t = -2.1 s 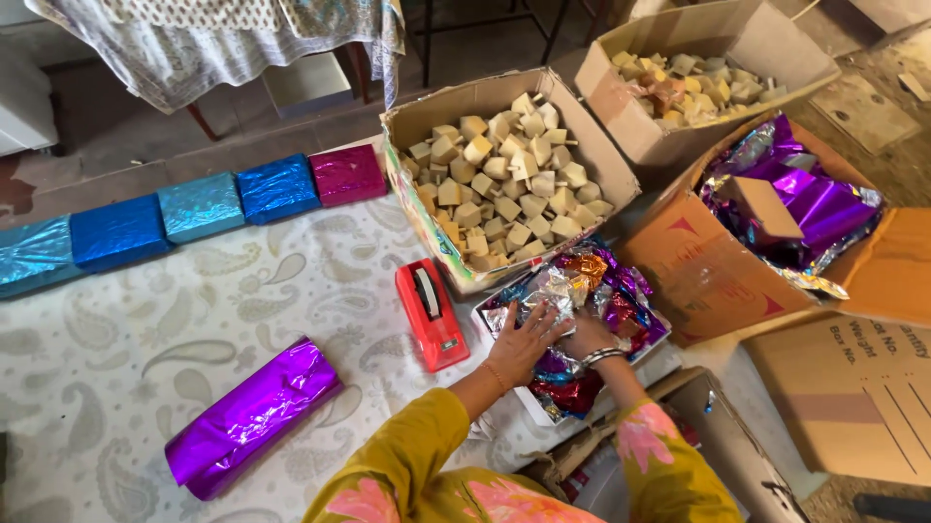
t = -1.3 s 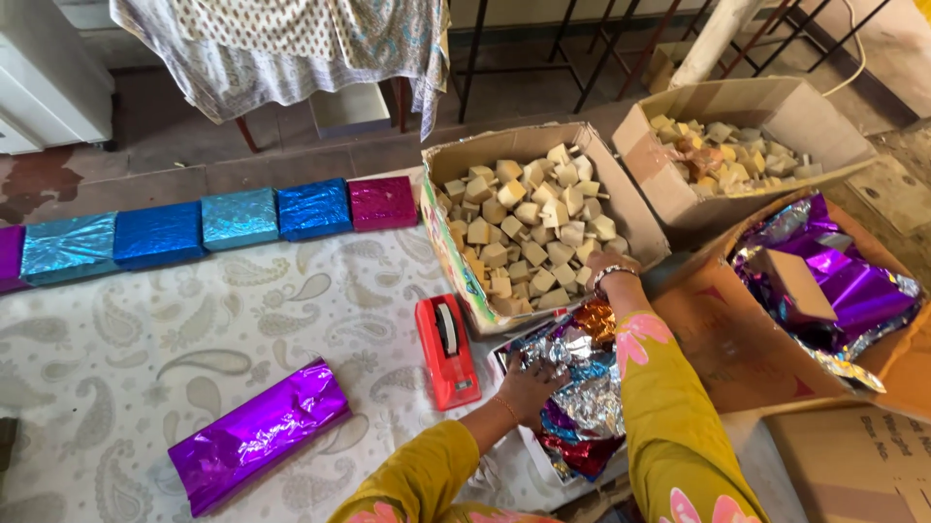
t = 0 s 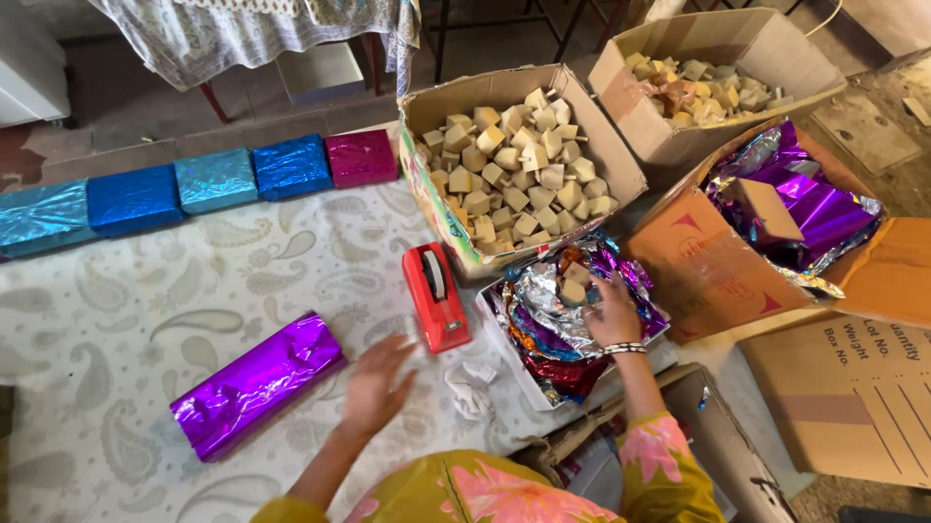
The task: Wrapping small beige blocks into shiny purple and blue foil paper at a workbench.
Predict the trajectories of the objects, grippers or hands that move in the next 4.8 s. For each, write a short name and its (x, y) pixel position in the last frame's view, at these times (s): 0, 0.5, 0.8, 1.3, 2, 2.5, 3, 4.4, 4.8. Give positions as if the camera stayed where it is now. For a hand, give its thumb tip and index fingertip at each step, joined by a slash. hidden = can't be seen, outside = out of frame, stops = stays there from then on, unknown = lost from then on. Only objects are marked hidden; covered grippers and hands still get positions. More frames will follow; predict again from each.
box wrapped in purple foil: (259, 385) (259, 385) (259, 385) (262, 398) (247, 396) (233, 401) (244, 393) stops
left hand: (414, 374)/(414, 348) (292, 426)/(279, 402) (273, 448)/(262, 427) (277, 447)/(270, 418) (260, 437)/(258, 413) (201, 446)/(195, 429) (247, 451)/(236, 418) (261, 430)/(258, 409) (261, 429)/(259, 409)
right hand: (585, 310)/(592, 276) (513, 303)/(515, 287) (418, 355)/(414, 339) (341, 366)/(331, 352) (340, 389)/(315, 368) (346, 378)/(329, 358) (290, 418)/(277, 402) (412, 360)/(411, 350) (351, 377)/(349, 364)

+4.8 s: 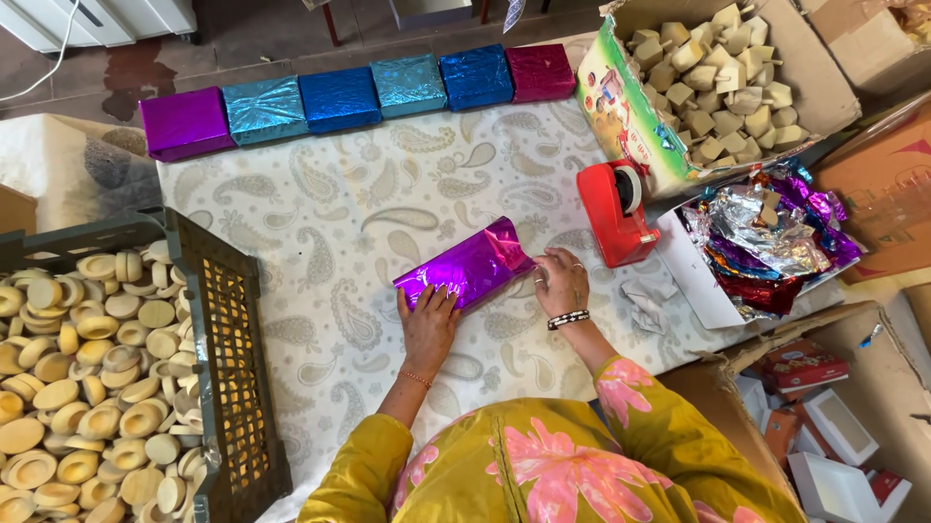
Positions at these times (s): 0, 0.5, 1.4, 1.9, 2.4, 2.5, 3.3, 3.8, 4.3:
right hand: (538, 270)/(537, 258) (519, 285)/(516, 259) (479, 318)/(463, 294) (517, 289)/(510, 269) (657, 225)/(660, 220) (653, 226)/(657, 220) (639, 228)/(642, 228) (648, 221)/(647, 220) (647, 236)/(652, 230)

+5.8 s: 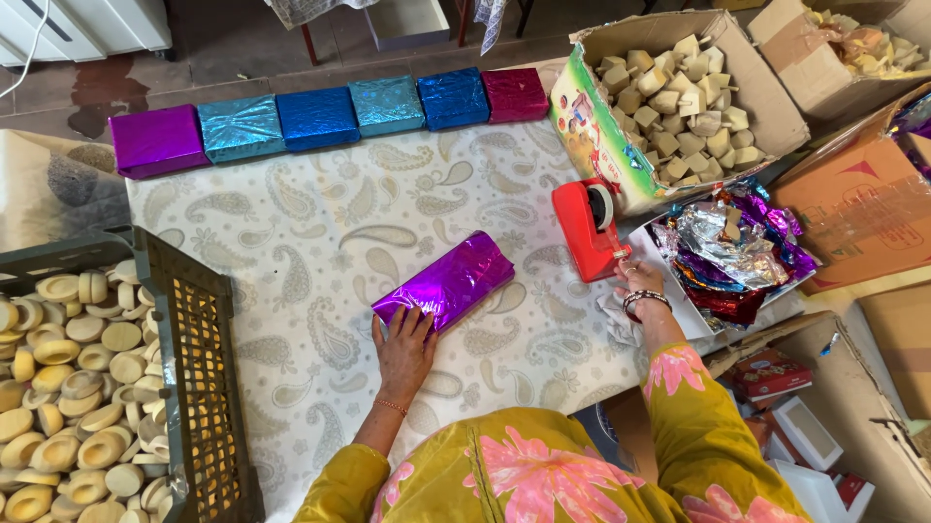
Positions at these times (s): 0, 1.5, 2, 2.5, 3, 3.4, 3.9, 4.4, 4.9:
box wrapped in purple foil: (444, 285) (442, 283) (444, 282) (444, 283) (445, 292) (451, 305) (453, 308) (454, 291) (452, 257)
strip of clear tape: (620, 254) (445, 315) (446, 317) hidden hidden hidden hidden hidden hidden
left hand: (434, 333)/(429, 316) (436, 335)/(429, 316) (436, 334)/(429, 316) (429, 340)/(423, 317) (413, 297)/(393, 271) (427, 304)/(419, 305) (438, 306)/(424, 303) (430, 303)/(411, 282) (436, 286)/(418, 249)
right hand: (621, 261)/(621, 265) (441, 313)/(451, 318) (442, 315)/(452, 328) (480, 329)/(480, 339) (483, 315)/(480, 320) (485, 307)/(481, 315) (480, 308)/(477, 314) (481, 296)/(480, 281) (479, 275)/(480, 237)

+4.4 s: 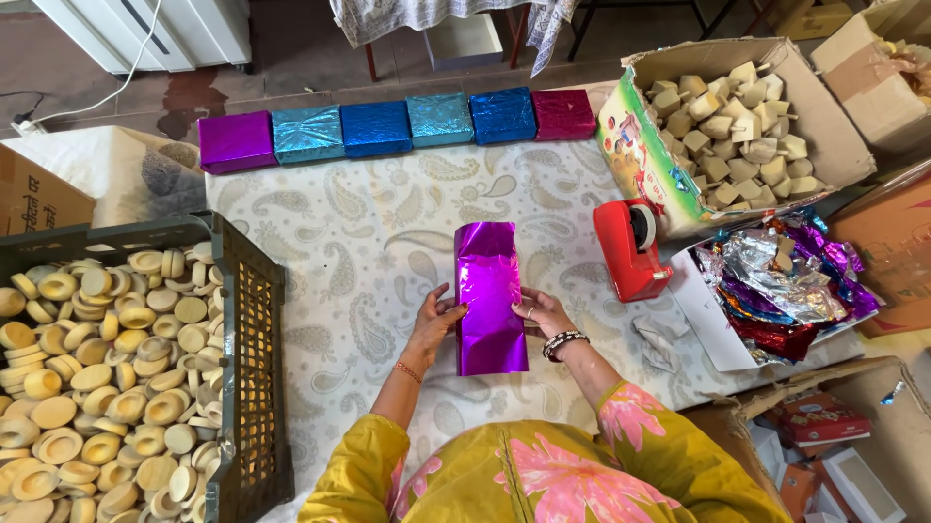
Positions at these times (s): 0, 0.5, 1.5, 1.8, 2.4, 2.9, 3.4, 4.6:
box wrapped in purple foil: (489, 298) (490, 264) (495, 299) (493, 292) (497, 297) (494, 309) stops
left hand: (464, 307)/(447, 286) (471, 290)/(457, 253) (471, 318)/(461, 287) (469, 317)/(461, 285) (462, 316)/(463, 280) (472, 327)/(457, 294) (470, 317)/(451, 294) (480, 311)/(478, 297)
right hand: (515, 305)/(515, 291) (515, 284)/(518, 247) (509, 315)/(517, 284) (510, 313)/(515, 281) (513, 308)/(521, 275) (509, 327)/(514, 297) (524, 316)/(532, 285) (508, 309)/(508, 296)

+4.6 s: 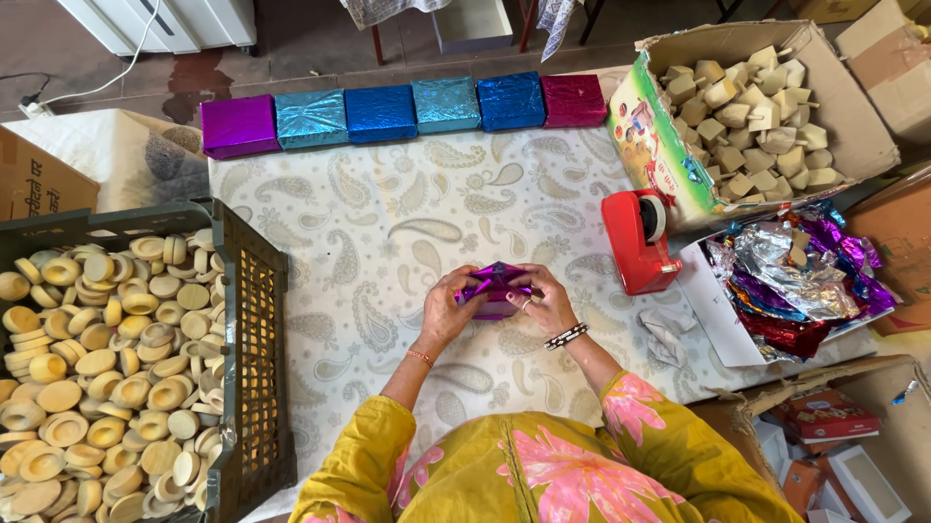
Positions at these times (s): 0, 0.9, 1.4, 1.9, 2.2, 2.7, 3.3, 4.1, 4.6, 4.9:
left hand: (483, 299)/(481, 285) (485, 305)/(475, 287) (486, 297)/(482, 285) (488, 299)/(464, 252) (489, 297)/(485, 269) (487, 294)/(484, 280) (487, 292)/(485, 277) (487, 293)/(484, 275) (488, 304)/(467, 272) (487, 311)/(480, 292)
right hand: (511, 297)/(511, 284) (513, 302)/(522, 283) (508, 293)/(512, 284) (504, 296)/(515, 261) (505, 297)/(502, 273) (504, 292)/(503, 280) (520, 288)/(520, 267) (517, 283)/(516, 277) (519, 300)/(518, 283) (520, 300)/(518, 288)

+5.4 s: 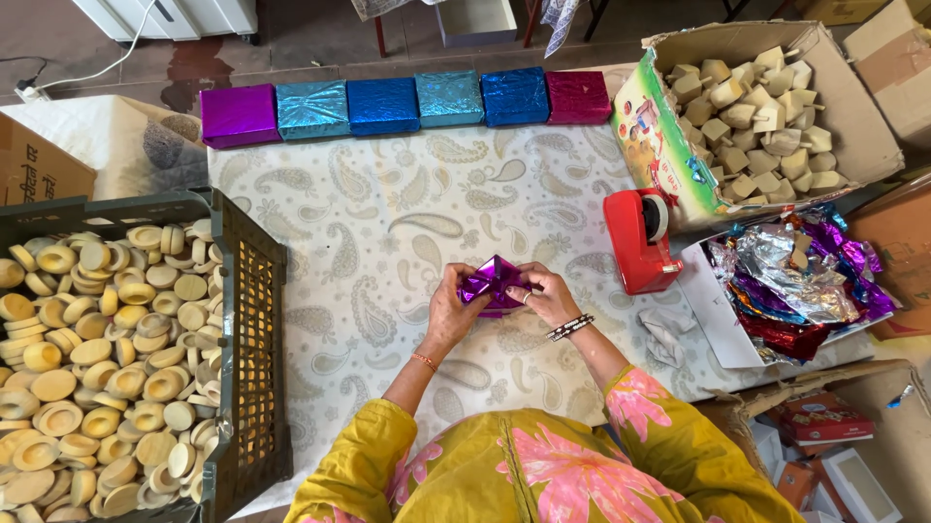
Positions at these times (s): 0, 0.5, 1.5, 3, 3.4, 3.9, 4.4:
left hand: (489, 298)/(474, 276) (493, 293)/(481, 261) (479, 296)/(463, 284) (491, 296)/(486, 279) (488, 293)/(485, 282) (489, 306)/(467, 280) (482, 311)/(479, 294)
right hand: (510, 291)/(511, 287) (506, 290)/(518, 266) (511, 291)/(515, 280) (510, 287)/(511, 278) (535, 283)/(532, 266) (543, 306)/(534, 287) (520, 310)/(515, 292)

